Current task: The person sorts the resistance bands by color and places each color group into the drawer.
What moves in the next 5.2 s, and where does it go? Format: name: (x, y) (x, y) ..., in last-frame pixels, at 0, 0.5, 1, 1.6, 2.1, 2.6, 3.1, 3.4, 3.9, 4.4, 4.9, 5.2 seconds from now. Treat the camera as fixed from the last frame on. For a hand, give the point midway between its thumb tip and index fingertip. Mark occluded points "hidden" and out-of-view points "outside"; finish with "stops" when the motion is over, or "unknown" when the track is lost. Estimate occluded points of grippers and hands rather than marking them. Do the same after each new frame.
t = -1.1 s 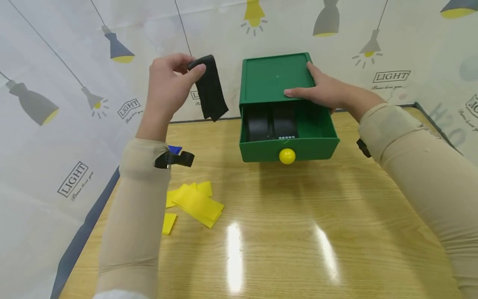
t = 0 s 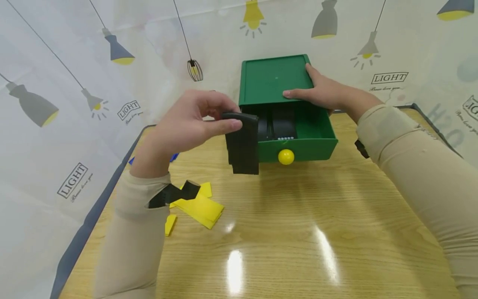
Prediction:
black resistance band: (243, 144) (268, 151) (276, 147) (283, 149) (291, 151) (302, 146) (311, 137) (308, 137) (308, 136) (304, 128) (305, 130) (305, 124)
left hand: (241, 124) (268, 132) (278, 126) (286, 126) (295, 122) (298, 121) (293, 119) (291, 116) (295, 121) (299, 115) (298, 118) (295, 117)

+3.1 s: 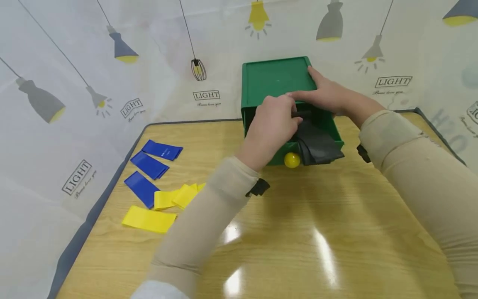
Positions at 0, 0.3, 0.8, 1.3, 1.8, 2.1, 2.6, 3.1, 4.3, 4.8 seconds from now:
black resistance band: (315, 140) (312, 139) (312, 139) (308, 130) (308, 132) (309, 127) (309, 127) (309, 127) hidden hidden
green top drawer with yellow knob: (290, 147) (290, 147) (290, 147) (290, 147) (290, 147) (290, 147) (290, 147) (293, 143) (284, 115) (284, 115)
left hand: (296, 121) (294, 118) (299, 123) (302, 117) (302, 120) (299, 119) (297, 164) (296, 170) (283, 142) (282, 140)
right hand: (298, 81) (299, 80) (298, 80) (299, 81) (299, 81) (299, 81) (297, 82) (297, 82) (294, 72) (291, 79)

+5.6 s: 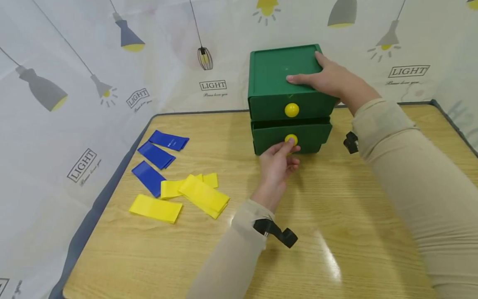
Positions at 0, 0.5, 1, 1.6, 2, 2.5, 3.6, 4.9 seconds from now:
green middle drawer with yellow knob: (291, 135) (292, 143) (293, 152) (294, 158) stops
yellow resistance band: (204, 195) (204, 195) (204, 195) (204, 195) (204, 195) (204, 195) (209, 192) (219, 176)
left hand: (291, 140) (291, 152) (292, 161) (287, 172) (270, 178) (192, 166) (188, 184) (199, 165)

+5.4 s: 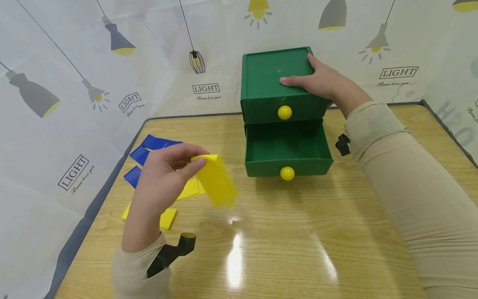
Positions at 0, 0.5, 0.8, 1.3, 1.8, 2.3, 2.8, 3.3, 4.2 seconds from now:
yellow resistance band: (217, 179) (250, 164) (262, 153) (263, 151) (264, 160) (264, 158) (263, 147) stops
left hand: (209, 157) (243, 144) (255, 128) (260, 125) (266, 139) (264, 139) (263, 137) (264, 135) (260, 134)

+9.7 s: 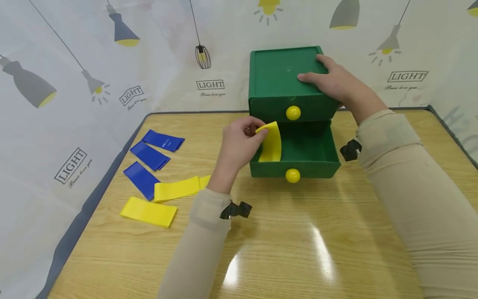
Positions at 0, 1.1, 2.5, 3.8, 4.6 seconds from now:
yellow resistance band: (183, 188) (183, 188) (183, 188) (187, 186) (192, 160)
left hand: (266, 130) (264, 131) (175, 152) (163, 191) (188, 144)

